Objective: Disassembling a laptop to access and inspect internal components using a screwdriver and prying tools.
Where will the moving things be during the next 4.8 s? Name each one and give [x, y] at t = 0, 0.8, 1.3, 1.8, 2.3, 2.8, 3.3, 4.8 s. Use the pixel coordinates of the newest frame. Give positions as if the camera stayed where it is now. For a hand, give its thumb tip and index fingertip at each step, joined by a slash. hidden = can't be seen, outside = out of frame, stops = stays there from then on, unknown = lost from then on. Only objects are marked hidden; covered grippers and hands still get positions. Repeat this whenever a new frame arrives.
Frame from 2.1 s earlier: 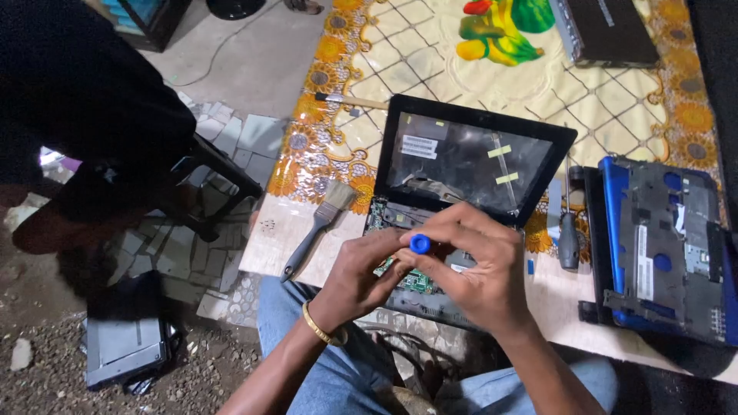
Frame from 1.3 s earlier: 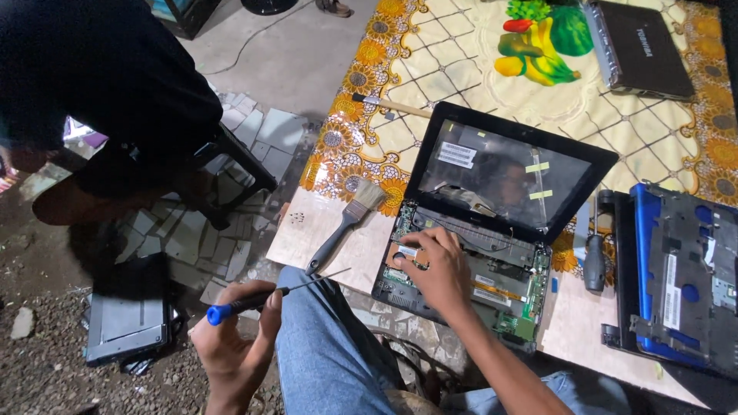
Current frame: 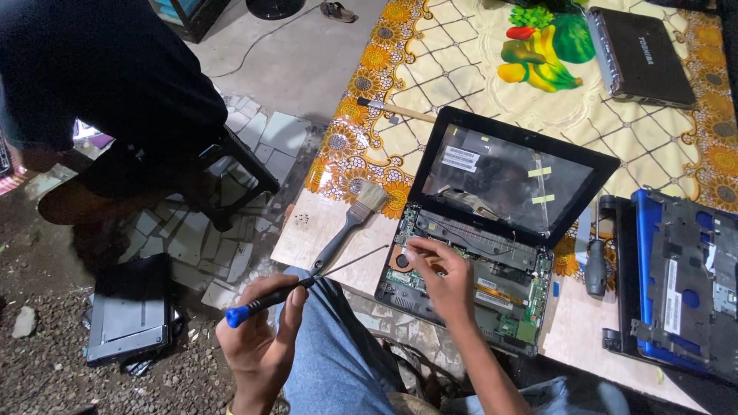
blue-capped precision screwdriver: [295, 287] [312, 303] [349, 304] [354, 306] [353, 305] [336, 303] [319, 289] [352, 270]
left hand: [299, 294]/[296, 282] [316, 308]/[312, 295] [346, 310]/[346, 300] [350, 309]/[354, 300] [351, 307]/[355, 302] [332, 304]/[334, 299] [335, 288]/[332, 282] [371, 271]/[366, 267]
right hand: [408, 255]/[409, 242] [450, 270]/[447, 259] [467, 291]/[455, 287] [464, 295]/[453, 295] [457, 297]/[450, 290] [446, 283]/[440, 267] [442, 277]/[437, 270] [439, 276]/[432, 274]

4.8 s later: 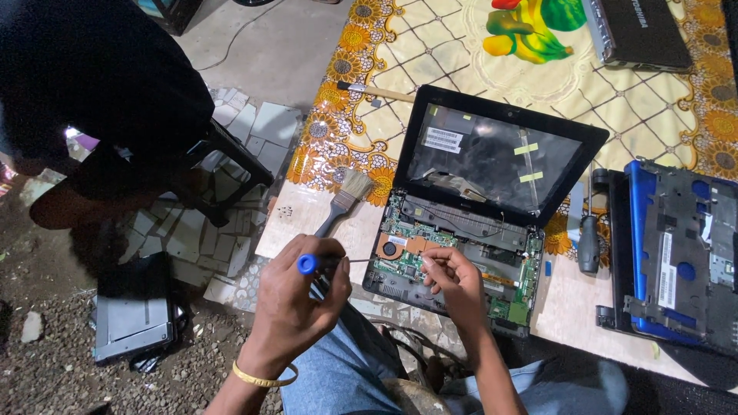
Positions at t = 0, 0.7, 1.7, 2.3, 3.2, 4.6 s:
blue-capped precision screwdriver: [326, 263] [376, 240] [378, 231] [403, 224] [426, 233] [417, 230]
left hand: [346, 263]/[341, 259] [375, 246]/[378, 239] [379, 252]/[394, 228] [389, 241]/[408, 217] [420, 246]/[430, 239] [410, 240]/[404, 228]
right hand: [426, 262]/[421, 260] [372, 257]/[357, 222] [367, 252]/[361, 197] [398, 238]/[392, 216] [396, 242]/[399, 216] [390, 236]/[398, 225]

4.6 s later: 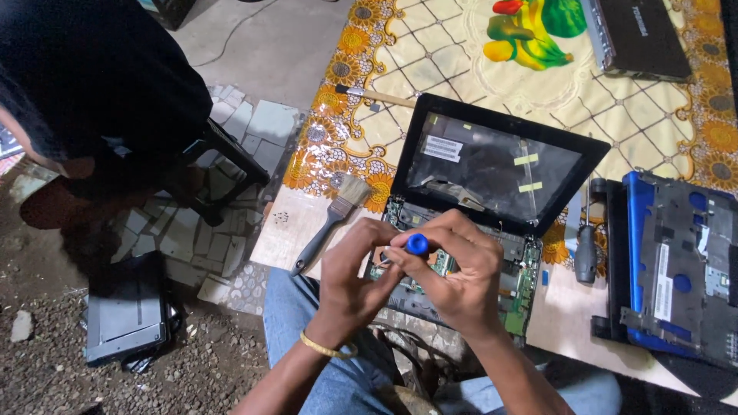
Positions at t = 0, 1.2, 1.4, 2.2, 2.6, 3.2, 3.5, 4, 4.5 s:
blue-capped precision screwdriver: [415, 246] [378, 248] [370, 269] [372, 251] [361, 257] [355, 268] [352, 273] [347, 282] [336, 298]
left hand: [408, 254]/[402, 242] [386, 265]/[385, 245] [389, 264]/[389, 249] [374, 259]/[381, 228] [362, 266]/[378, 248] [355, 265]/[361, 292] [351, 267]/[349, 299] [361, 275]/[367, 288] [359, 252]/[346, 282]
right hand: [388, 251]/[396, 241] [376, 268]/[360, 254] [381, 269]/[368, 258] [522, 260]/[530, 250] stops

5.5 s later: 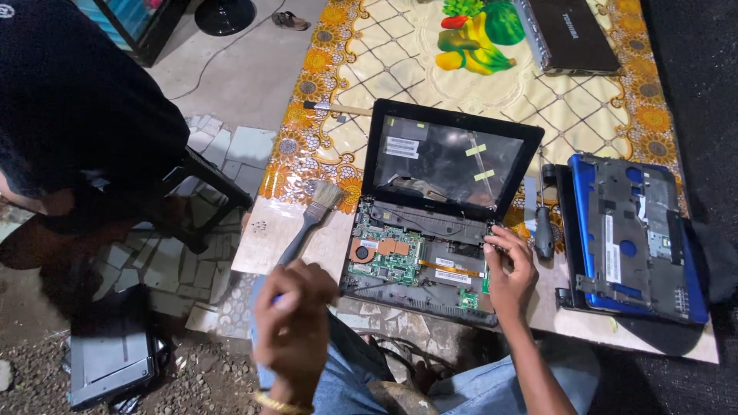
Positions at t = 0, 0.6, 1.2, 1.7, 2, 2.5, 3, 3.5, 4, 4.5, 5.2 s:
blue-capped precision screwdriver: [283, 301] [381, 247] [384, 243] [449, 241] [446, 240] [479, 250] [467, 240] [398, 270] [425, 249] [478, 261] [480, 249]
left hand: [294, 300]/[303, 312] [403, 251]/[399, 263] [407, 248]/[404, 259] [470, 240]/[462, 240] [443, 228]/[458, 258] [481, 261]/[499, 256] [483, 254]/[471, 247] [435, 265]/[405, 270] [438, 260]/[430, 241] [465, 258]/[478, 255] [471, 244]/[469, 247]
right hand: [488, 246]/[485, 240] [488, 244]/[487, 240] [490, 242]/[488, 239] [490, 242]/[489, 238] [490, 242]/[488, 239] [490, 243]/[487, 239] [489, 242]/[489, 238] [490, 246]/[489, 241] [493, 247]/[489, 240] [490, 243]/[435, 228] [463, 233]/[443, 239]

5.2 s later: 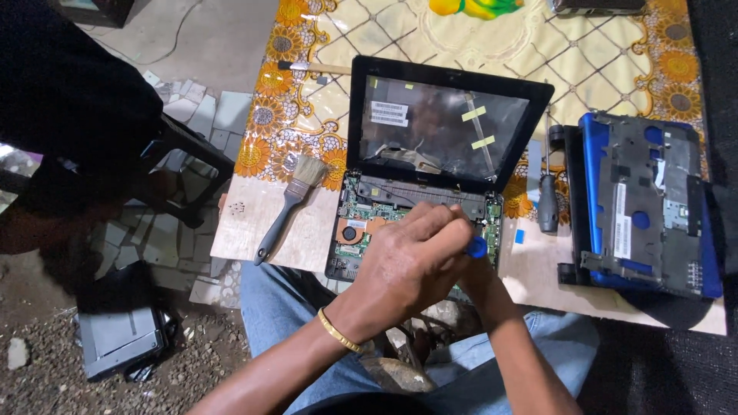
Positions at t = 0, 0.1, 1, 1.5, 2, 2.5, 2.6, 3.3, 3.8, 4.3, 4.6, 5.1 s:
blue-capped precision screwdriver: [474, 247] [477, 240] [452, 248] [442, 251] [454, 246] [449, 243] [451, 239] [436, 248] [417, 237] [390, 235] [391, 236] [409, 234]
left hand: [464, 240]/[461, 244] [477, 243]/[469, 237] [459, 257]/[462, 229] [459, 272]/[448, 257] [454, 262]/[445, 254] [450, 259]/[436, 248] [448, 259]/[437, 253] [449, 262]/[423, 248] [425, 248]/[426, 248] [405, 246]/[388, 256] [403, 247]/[398, 255] [422, 244]/[410, 252]
right hand: [456, 224]/[435, 228] [458, 228]/[441, 235] [443, 254]/[437, 257] [419, 265]/[427, 242] [425, 255]/[430, 245] [429, 254]/[434, 240] [433, 249]/[432, 239] [417, 257]/[428, 244] [439, 246]/[442, 226] [416, 255]/[419, 252] stops

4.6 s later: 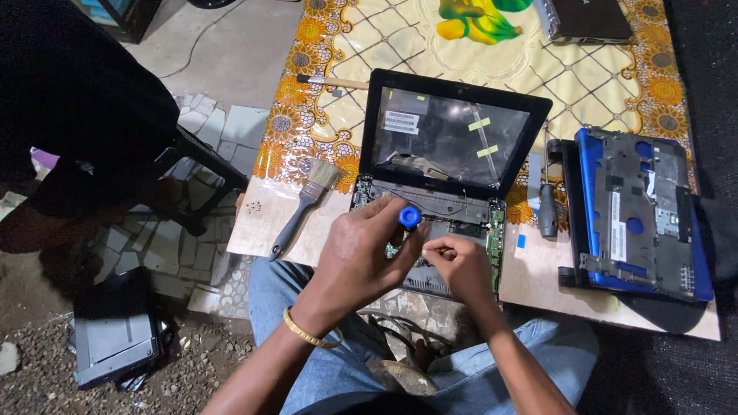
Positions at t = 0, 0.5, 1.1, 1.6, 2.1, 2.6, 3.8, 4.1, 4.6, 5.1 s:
blue-capped precision screwdriver: [409, 219] [425, 219] [428, 220] [427, 223] [436, 221] [459, 236] [459, 233] [459, 222] [469, 209] [470, 229]
left hand: [421, 229]/[415, 237] [437, 228]/[426, 236] [437, 230]/[432, 233] [438, 231]/[432, 235] [445, 231]/[439, 230] [451, 242]/[453, 237] [444, 239]/[454, 237] [456, 239]/[472, 232] [463, 232]/[465, 189] [475, 254]/[477, 238]
right hand: [426, 256]/[425, 252] [427, 256]/[425, 255] [430, 253]/[425, 256] [425, 251]/[428, 256] [432, 251]/[433, 260] [434, 253]/[441, 269] [456, 229]/[460, 219] [468, 235]/[459, 215] [453, 217]/[468, 205] [461, 236]/[466, 215]

